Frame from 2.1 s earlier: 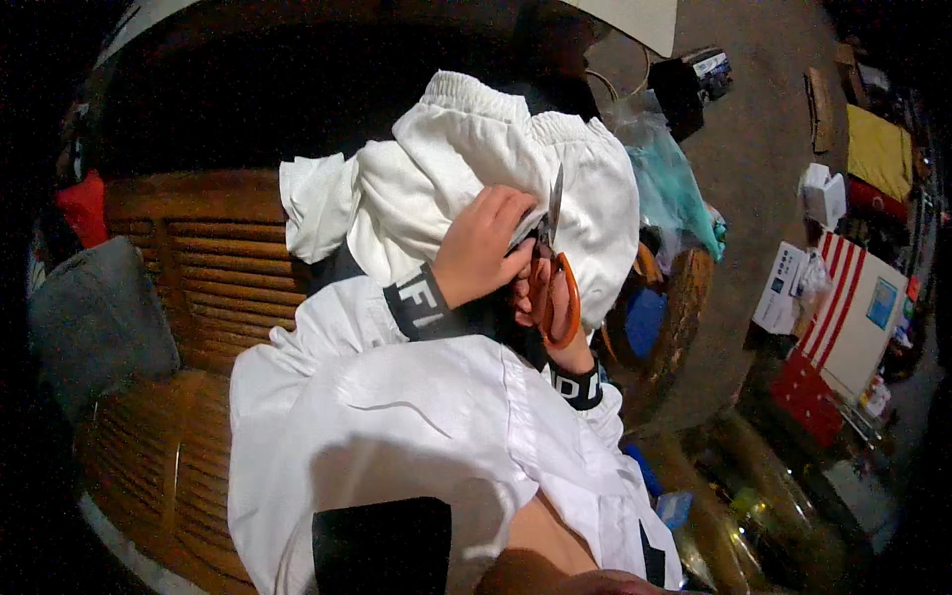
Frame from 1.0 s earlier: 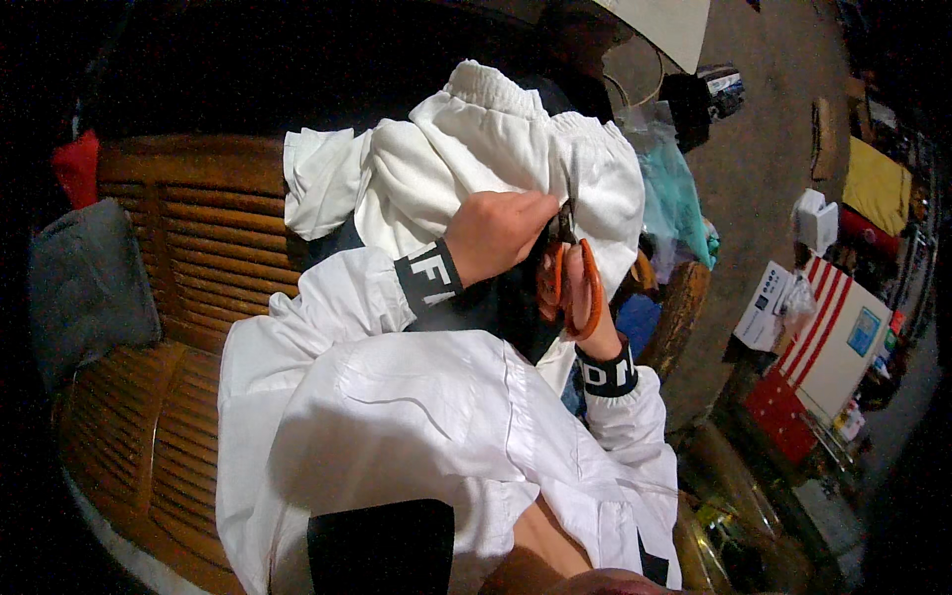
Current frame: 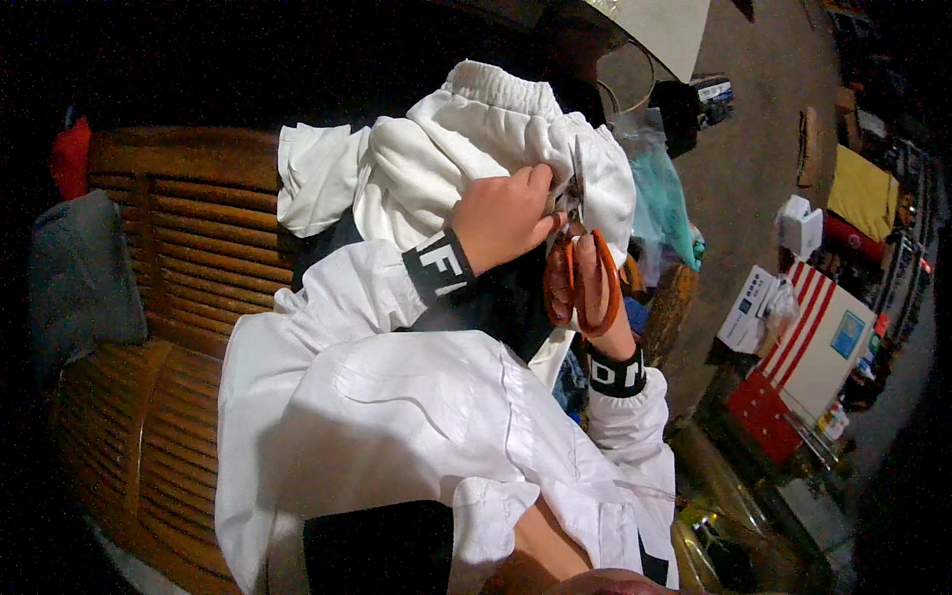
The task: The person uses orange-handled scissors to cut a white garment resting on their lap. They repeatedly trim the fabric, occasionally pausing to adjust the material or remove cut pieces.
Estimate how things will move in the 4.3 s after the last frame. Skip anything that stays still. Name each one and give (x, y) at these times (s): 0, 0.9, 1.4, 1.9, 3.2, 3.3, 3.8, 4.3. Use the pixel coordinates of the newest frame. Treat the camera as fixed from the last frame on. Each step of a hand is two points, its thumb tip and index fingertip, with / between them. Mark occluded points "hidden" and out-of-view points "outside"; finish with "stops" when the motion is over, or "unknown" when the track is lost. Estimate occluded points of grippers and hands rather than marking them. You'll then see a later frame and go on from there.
orange-handled scissors: (577, 228) (574, 236) (573, 254) (574, 214) (580, 218) (580, 222) (567, 225) (567, 206)
left hand: (546, 211)/(539, 187) (542, 218)/(543, 211) (549, 194)/(541, 182) (544, 209)/(532, 206) (536, 230)/(535, 225) (536, 229)/(532, 223) (536, 179)/(534, 165) (535, 199)/(540, 190)
right hand: (586, 239)/(560, 261) (584, 239)/(553, 274) (586, 268)/(547, 270) (585, 225)/(546, 233) (583, 224)/(567, 249) (580, 226)/(569, 253) (562, 233)/(549, 254) (556, 218)/(550, 238)

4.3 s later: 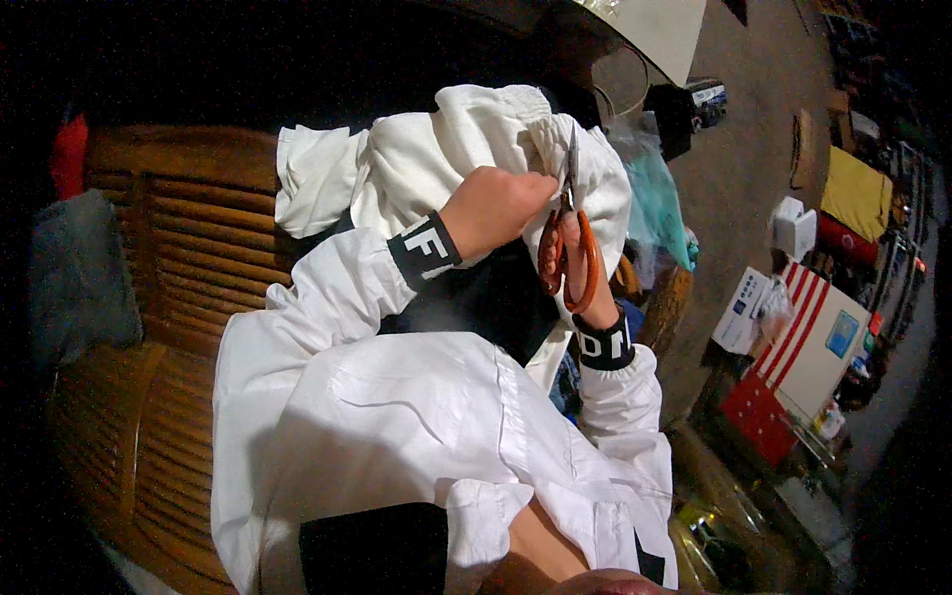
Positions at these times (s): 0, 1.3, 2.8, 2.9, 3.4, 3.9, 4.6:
orange-handled scissors: (568, 208) (578, 228) (597, 170) (594, 169) (587, 175) (584, 189) (588, 201)
white garment with elastic waistband: (458, 152) (437, 142) (456, 142) (456, 140) (458, 145) (458, 150) (459, 153)
left hand: (537, 200)/(542, 192) (523, 148)/(526, 135) (561, 169)/(548, 147) (557, 170)/(549, 151) (558, 180)/(552, 176) (550, 192)/(546, 186) (539, 222)/(546, 212)
right hand: (558, 220)/(551, 240) (602, 235)/(549, 262) (608, 174)/(572, 194) (607, 175)/(570, 192) (604, 179)/(565, 199) (580, 199)/(563, 209) (603, 201)/(571, 222)

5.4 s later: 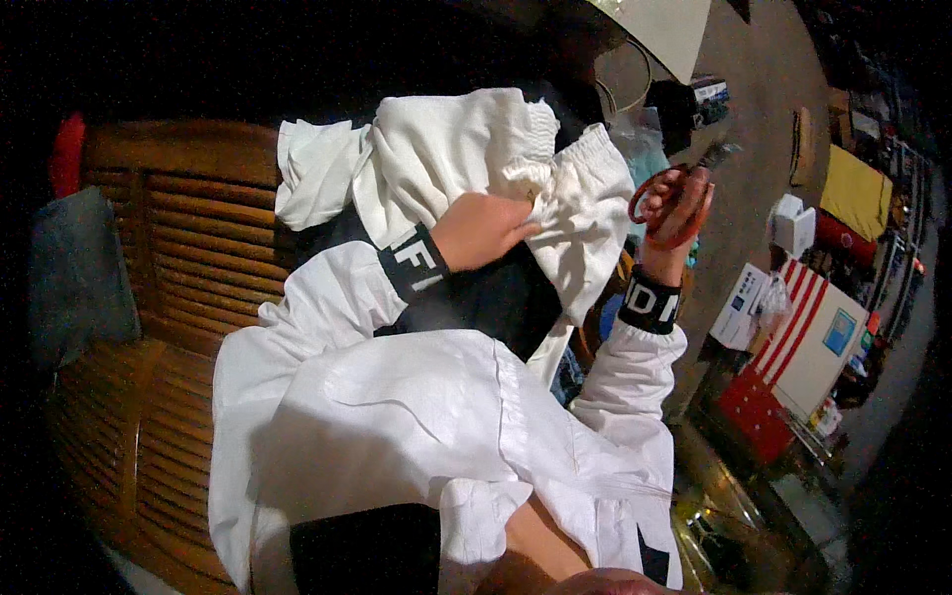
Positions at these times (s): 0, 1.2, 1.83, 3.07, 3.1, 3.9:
orange-handled scissors: (690, 181) (522, 198) (528, 169) (555, 134) (554, 133) (657, 113)
white garment with elastic waistband: (464, 161) (476, 114) (460, 124) (455, 134) (454, 133) (483, 127)
left hand: (525, 232)/(521, 223) (495, 128)/(485, 122) (498, 170)/(494, 151) (499, 185)/(496, 168) (500, 185)/(496, 168) (495, 221)/(495, 173)
right hand: (698, 177)/(669, 184) (525, 217)/(491, 222) (513, 176)/(504, 198) (563, 131)/(530, 170) (563, 130)/(531, 171) (573, 117)/(610, 103)

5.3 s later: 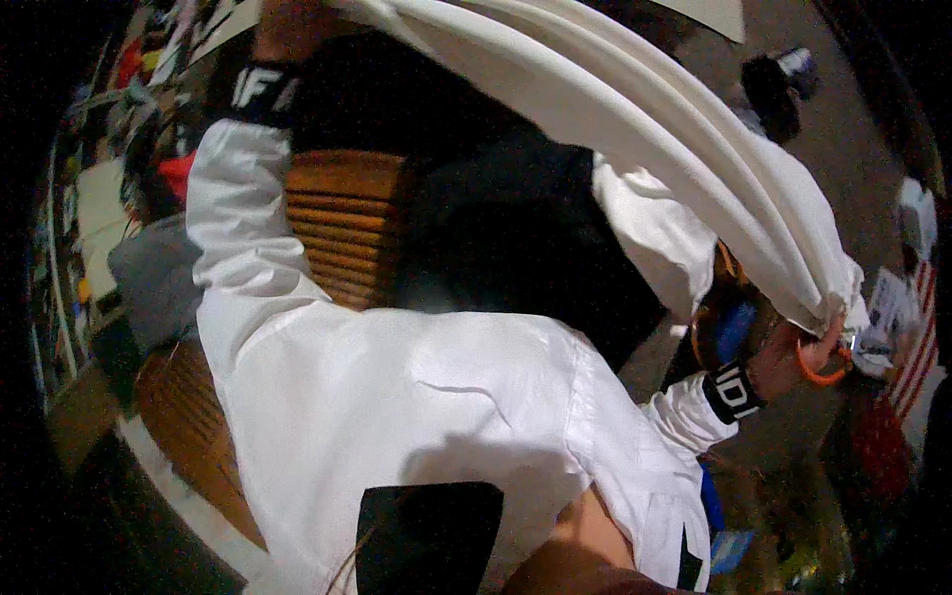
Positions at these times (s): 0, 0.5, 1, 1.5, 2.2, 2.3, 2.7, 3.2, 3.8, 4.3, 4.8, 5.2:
orange-handled scissors: (842, 351) (779, 273) (791, 278) (812, 295) (793, 259) (798, 232) (824, 280) (700, 394) (675, 363) (656, 359) (656, 350) (661, 339)
white garment with elastic waistband: (640, 112) (557, 220) (600, 199) (603, 195) (619, 186) (616, 188) (610, 212) (623, 205) (644, 210) (639, 210) (627, 206) (619, 203)
left hand: outside (401, 286)/(387, 261) (444, 193)/(411, 176) (398, 99)/(392, 97) (590, 237)/(618, 216) (587, 257)/(611, 237) (641, 324)/(646, 318) (647, 267)/(648, 278) (663, 272)/(663, 264) (665, 282)/(661, 287) (669, 298)/(663, 310) (664, 291)/(664, 308)
right hand: (806, 307)/(834, 302) (746, 260)/(756, 252) (753, 257)/(760, 254) (766, 266)/(779, 261) (761, 248)/(775, 264) (760, 232)/(775, 244) (804, 254)/(802, 257) (686, 416)/(680, 403) (666, 384)/(646, 371) (634, 385)/(638, 374) (617, 382)/(641, 369) (639, 355)/(652, 369)

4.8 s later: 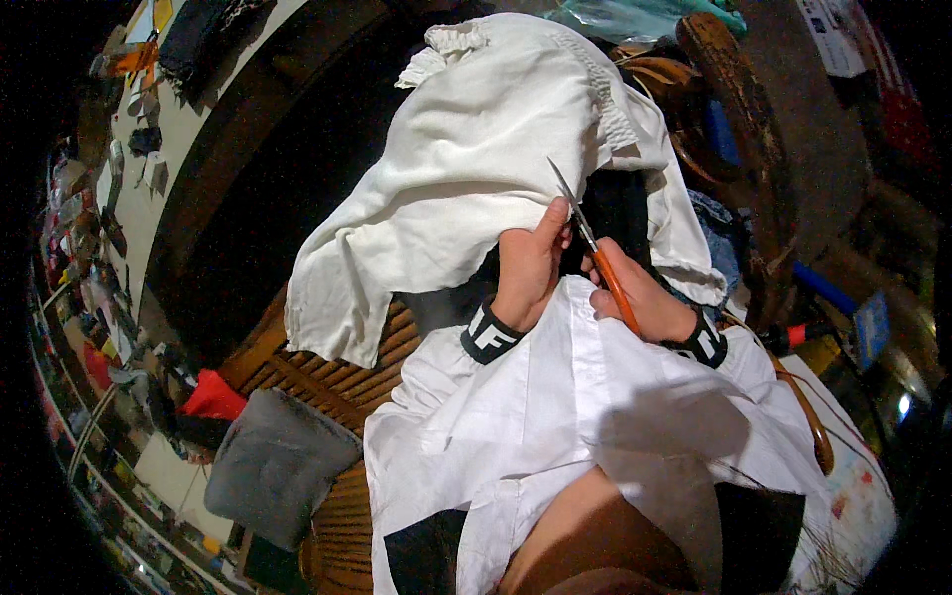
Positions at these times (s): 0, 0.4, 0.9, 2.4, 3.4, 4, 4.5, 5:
orange-handled scissors: (592, 245) (586, 235) (588, 233) (611, 210) (608, 215) (605, 216) (602, 221) (590, 219)
white garment with elastic waistband: (458, 167) (452, 169) (451, 170) (297, 329) (413, 189) (449, 200) (435, 187) (449, 164)
left hand: (560, 201)/(566, 212) (552, 198)/(566, 208) (550, 195)/(557, 205) (389, 491)/(360, 510) (530, 143)/(525, 120) (454, 130)/(443, 119) (393, 184)/(412, 193) (522, 176)/(551, 173)
right hand: (582, 301)/(595, 270) (579, 267)/(603, 264) (579, 266)/(601, 245) (607, 223)/(606, 232) (604, 235)/(602, 239) (600, 233)/(599, 240) (595, 244)/(596, 246) (583, 248)/(587, 255)

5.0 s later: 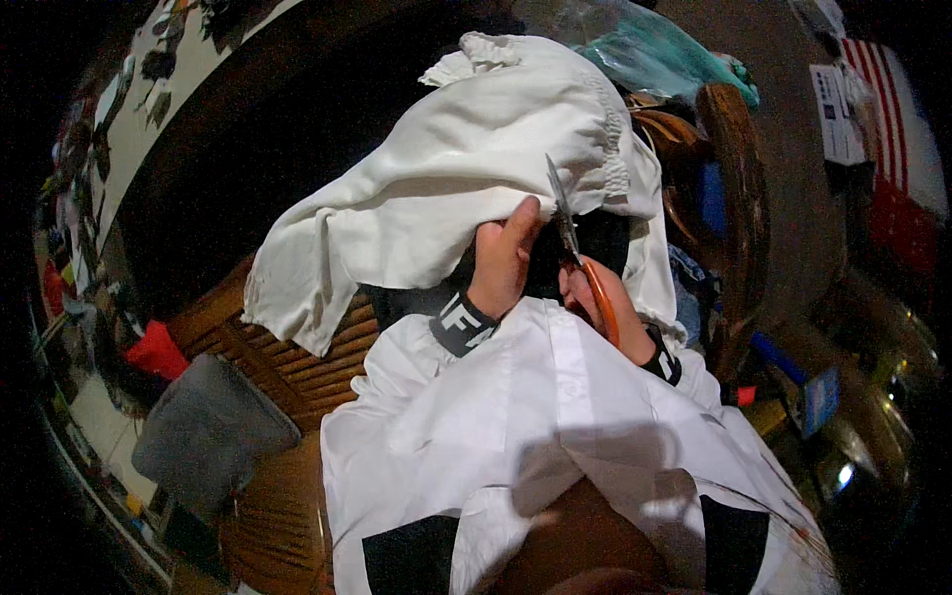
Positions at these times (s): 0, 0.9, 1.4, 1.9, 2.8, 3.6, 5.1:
orange-handled scissors: (574, 253) (576, 270) (576, 257) (583, 252) (576, 246) (571, 240) (564, 229)
white garment with elastic waistband: (454, 171) (462, 173) (451, 179) (445, 183) (444, 188) (444, 187) (431, 201)
left hand: (520, 199)/(547, 202) (511, 201)/(553, 205) (544, 224)/(565, 235) (553, 237)/(563, 229) (551, 261)/(561, 253) (526, 201)/(565, 208) (540, 232)/(567, 242)
right hand: (562, 279)/(564, 286) (581, 318)/(564, 301) (574, 296)/(550, 285) (574, 273)/(562, 292) (576, 257)/(572, 291) (582, 281)/(554, 278) (568, 238)/(563, 268)

